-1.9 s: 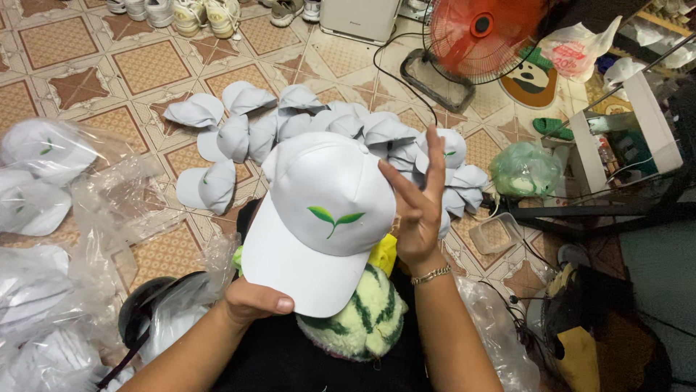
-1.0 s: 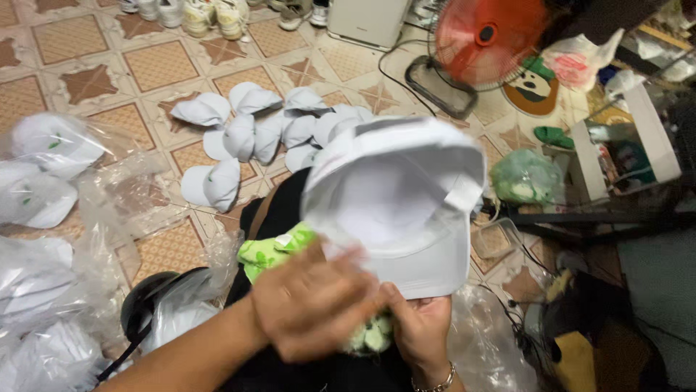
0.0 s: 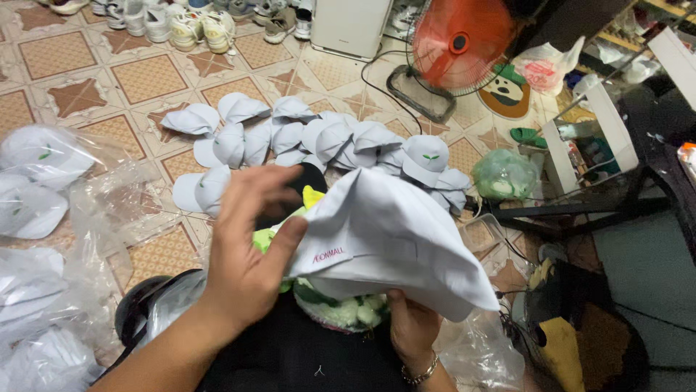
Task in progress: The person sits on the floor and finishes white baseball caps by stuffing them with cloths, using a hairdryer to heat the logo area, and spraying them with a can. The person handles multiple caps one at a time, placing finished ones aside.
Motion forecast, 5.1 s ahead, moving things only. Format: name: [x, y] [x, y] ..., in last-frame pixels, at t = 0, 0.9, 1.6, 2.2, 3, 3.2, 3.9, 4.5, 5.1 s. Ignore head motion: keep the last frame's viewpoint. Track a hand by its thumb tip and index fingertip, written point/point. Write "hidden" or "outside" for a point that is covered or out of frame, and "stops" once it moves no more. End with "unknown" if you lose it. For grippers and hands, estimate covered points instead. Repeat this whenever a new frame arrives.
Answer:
white cap with green sprout logo: [386, 242] [336, 241] [311, 285] [324, 287] [332, 291] [331, 295] [333, 295] [336, 299] [345, 300]
left hand: [306, 219]/[293, 181] [301, 225]/[322, 233] [231, 213]/[294, 219] [270, 231]/[318, 233] [274, 220]/[314, 225] [311, 234]/[316, 248] [319, 225]/[321, 255] [309, 231]/[294, 257] [296, 221]/[315, 248]
right hand: [393, 290]/[416, 266] [373, 294]/[402, 287] [379, 270]/[374, 208] [447, 270]/[382, 226] [404, 245]/[364, 219] [406, 240]/[360, 216] [413, 244]/[365, 225] [411, 260]/[386, 223] [471, 260]/[421, 228]

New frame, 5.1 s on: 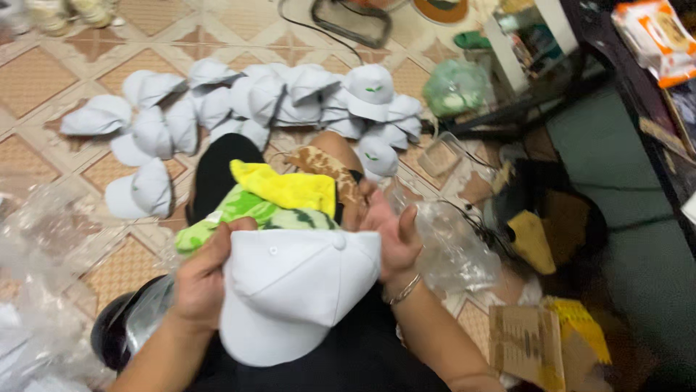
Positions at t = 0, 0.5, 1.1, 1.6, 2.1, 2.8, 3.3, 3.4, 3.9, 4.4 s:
white cap with green sprout logo: [296, 292] [334, 233] [435, 142] [348, 147] [250, 120] [180, 170] [193, 150] stops
white cap with green sprout logo: hidden hidden hidden [257, 253] [257, 253] [257, 253] [257, 253] [257, 253] [257, 253] [285, 228]
bundle of watermelon plush and colored cloths: [277, 201] [277, 201] [302, 216] [284, 234] [273, 252] [222, 245] [250, 279] [260, 296] [132, 371] [209, 331]
left hand: [215, 223]/[245, 248] [300, 182]/[329, 200] [288, 202]/[295, 184] [274, 221]/[269, 198] [270, 229]/[261, 214] [203, 220]/[211, 225] [238, 224]/[236, 222] [243, 235]/[237, 231] [202, 190]/[188, 198] [242, 188]/[233, 183]
right hand: [420, 209]/[363, 185] [414, 220]/[392, 171] [462, 145]/[478, 128] [361, 145]/[366, 140] [266, 110]/[268, 99] [209, 160]/[213, 155] [275, 262]/[251, 206] [276, 297]/[264, 227] [129, 378]/[112, 297] [253, 246]/[260, 237]

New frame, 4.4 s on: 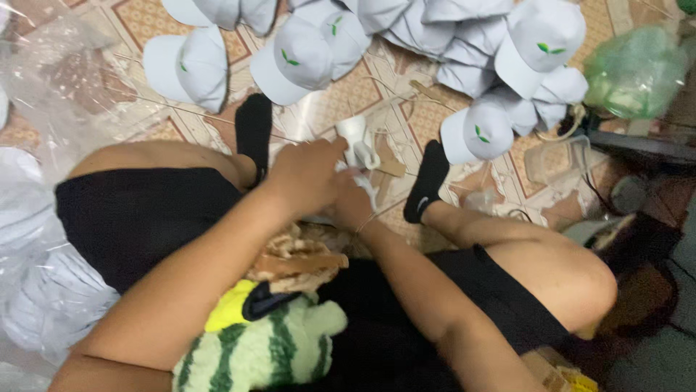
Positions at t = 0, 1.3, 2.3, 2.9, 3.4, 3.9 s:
white cap with green sprout logo: [359, 187] [411, 208] [436, 257] [415, 234] [404, 193] [407, 86]
bundle of watermelon plush and colored cloths: [261, 327] [261, 327] [261, 327] [261, 327] [261, 327] [278, 298]
left hand: [351, 172]/[339, 151] [348, 218]/[409, 184] [384, 273]/[383, 241] [344, 243]/[343, 212] [305, 204]/[308, 168] [271, 47]/[269, 11]
right hand: [320, 204]/[329, 190] [446, 188]/[444, 141] [563, 263]/[625, 219] [536, 281]/[528, 262] outside outside/[311, 348]

